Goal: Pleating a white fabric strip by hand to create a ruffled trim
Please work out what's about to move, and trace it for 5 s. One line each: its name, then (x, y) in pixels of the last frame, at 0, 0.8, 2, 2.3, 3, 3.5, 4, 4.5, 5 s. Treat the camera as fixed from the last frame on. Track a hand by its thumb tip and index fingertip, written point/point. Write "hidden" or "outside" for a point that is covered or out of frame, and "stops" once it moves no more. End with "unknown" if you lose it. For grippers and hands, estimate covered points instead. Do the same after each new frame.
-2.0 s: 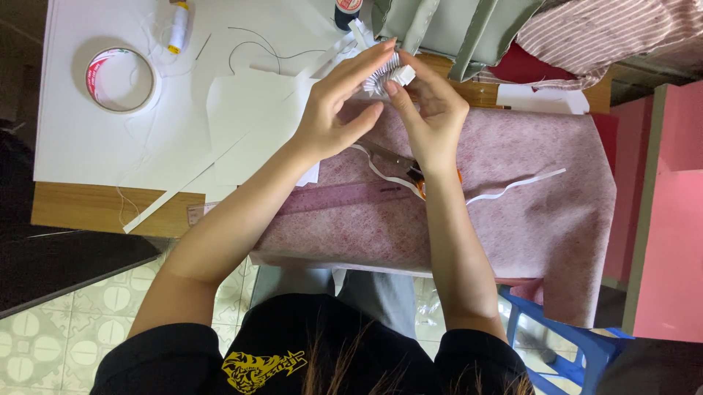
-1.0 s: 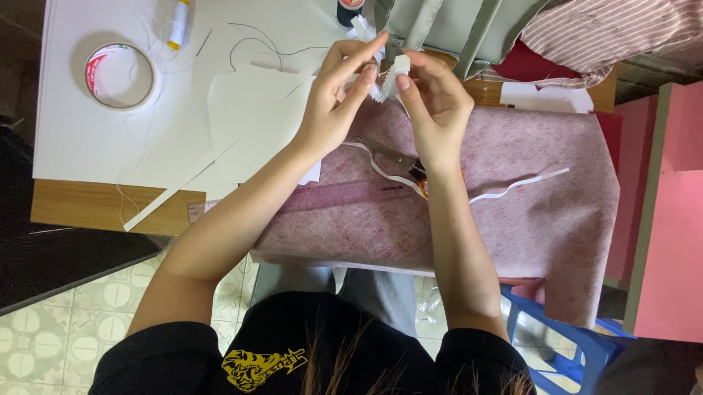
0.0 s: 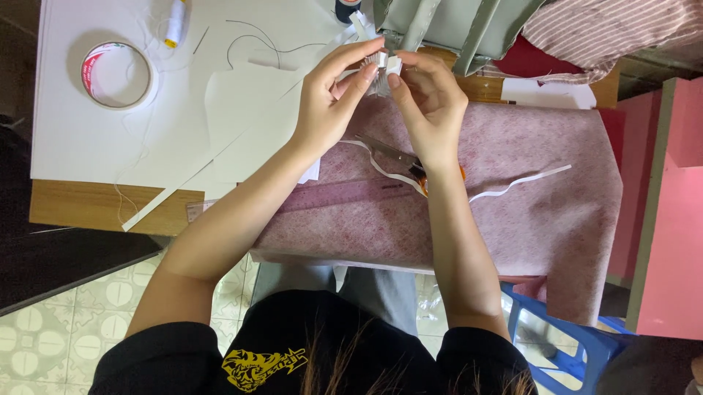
white pleated strip: (383, 70) (385, 70) (389, 88) (393, 90) (381, 90) (381, 90) (385, 85) (410, 63) (404, 66)
left hand: (374, 70)/(381, 43) (375, 71)/(391, 50) (387, 103)/(404, 61) (390, 109)/(408, 62) (384, 98)/(395, 57) (384, 99)/(396, 59) (384, 100)/(391, 50) (394, 91)/(383, 49) (385, 83)/(389, 73)
right hand: (394, 77)/(399, 57) (389, 79)/(391, 57) (391, 82)/(411, 62) (392, 82)/(414, 63) (391, 80)/(392, 69) (387, 84)/(394, 71) (393, 83)/(396, 69) (428, 65)/(427, 58) (421, 68)/(415, 56)

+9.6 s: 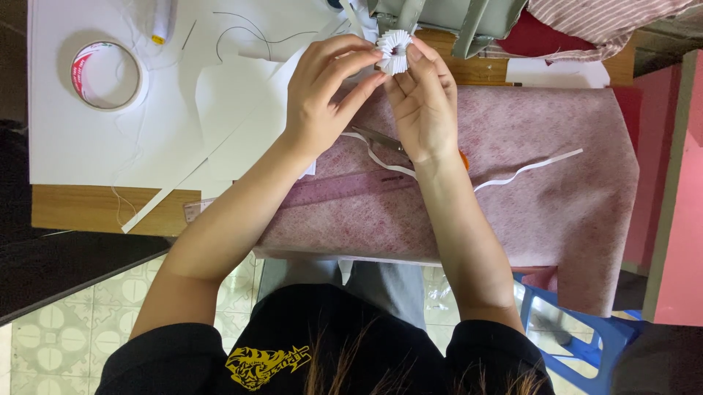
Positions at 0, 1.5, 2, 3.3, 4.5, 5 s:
white pleated strip: (394, 52) (376, 53) stops
left hand: (382, 71)/(377, 53) (368, 56)/(370, 28) (358, 47)/(361, 18) (362, 52)/(372, 29) (361, 55)/(365, 30) (366, 60)/(372, 41)
right hand: (415, 53)/(408, 40) (385, 66)/(392, 49) (379, 65)/(407, 21) (396, 58)/(394, 46) (387, 58)/(404, 41) (395, 52)/(391, 35)

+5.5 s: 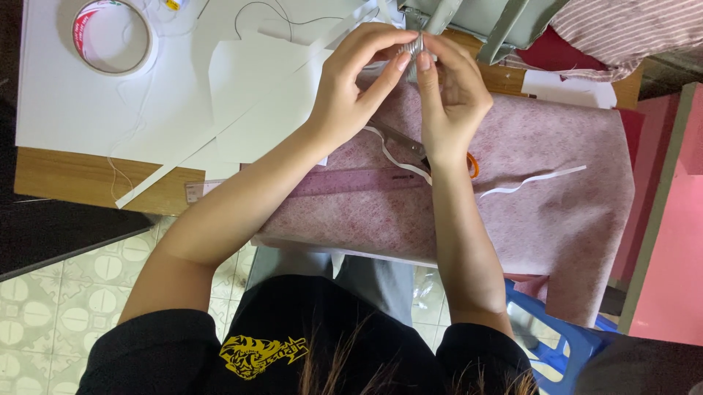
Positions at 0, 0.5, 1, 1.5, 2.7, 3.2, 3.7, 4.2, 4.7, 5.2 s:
white pleated strip: (415, 48) (404, 42) (400, 43) (409, 42) (414, 38) (414, 39) (413, 50) (414, 32) (420, 36) (423, 43)
left hand: (404, 57)/(414, 37) (401, 51)/(402, 22) (400, 49)/(397, 20) (396, 44)/(394, 10) (403, 48)/(403, 8) (401, 58)/(407, 17) (403, 61)/(416, 41) (406, 52)/(403, 14) (400, 41)/(402, 13) (403, 47)/(405, 17)
right hand: (422, 58)/(426, 37) (412, 62)/(406, 42) (409, 68)/(401, 46) (421, 60)/(424, 28) (425, 57)/(433, 36) (423, 56)/(441, 25) (434, 52)/(430, 42) (422, 54)/(439, 18) (447, 46)/(451, 29) (447, 45)/(449, 30)

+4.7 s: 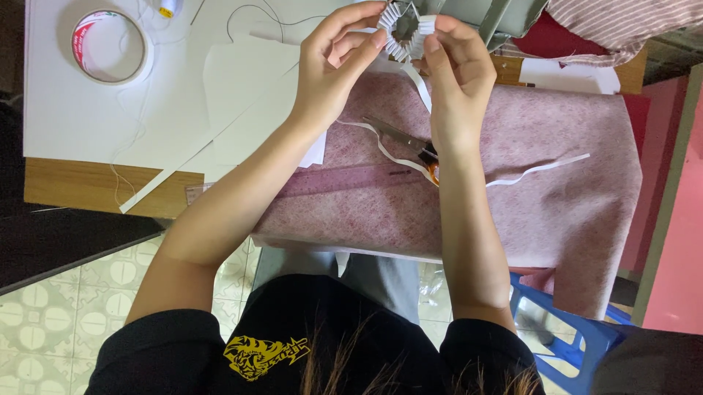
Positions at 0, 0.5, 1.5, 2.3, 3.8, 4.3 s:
white pleated strip: (404, 31) (407, 37) (404, 33) (401, 35) (407, 32) (378, 17)
left hand: (384, 37)/(384, 9) (387, 43)/(388, 12) (390, 45)/(392, 14) (384, 40)/(383, 16) (394, 51)/(392, 11) (368, 24)/outside
right hand: (433, 39)/(437, 21) (431, 38)/(433, 23) (415, 45)/(427, 17) (414, 47)/(422, 22) (428, 41)/(442, 15) (427, 38)/(429, 16)

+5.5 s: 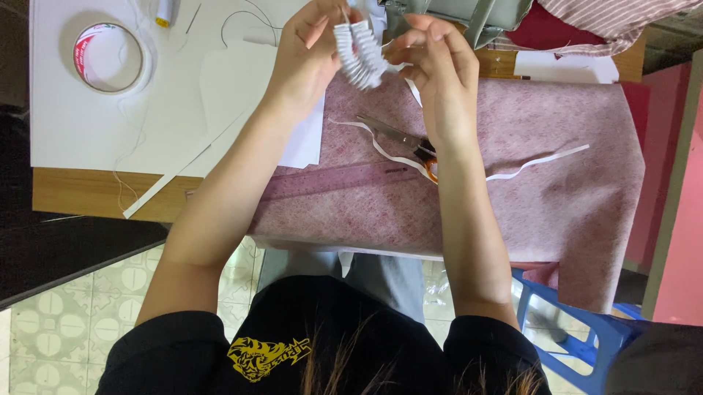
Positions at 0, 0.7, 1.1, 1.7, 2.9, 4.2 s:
white pleated strip: (359, 54) (349, 86) (357, 65) (364, 32) (357, 42) (363, 29)
left hand: (356, 34)/(346, 29) (345, 39)/(349, 51) (342, 24)/(349, 31) (334, 5)/(339, 7) stops
right hand: (434, 31)/(410, 20) (368, 108)/(351, 107) (374, 86)/(355, 90) (371, 65)/(390, 34) (395, 51)/(393, 44) (392, 51)/(397, 36)

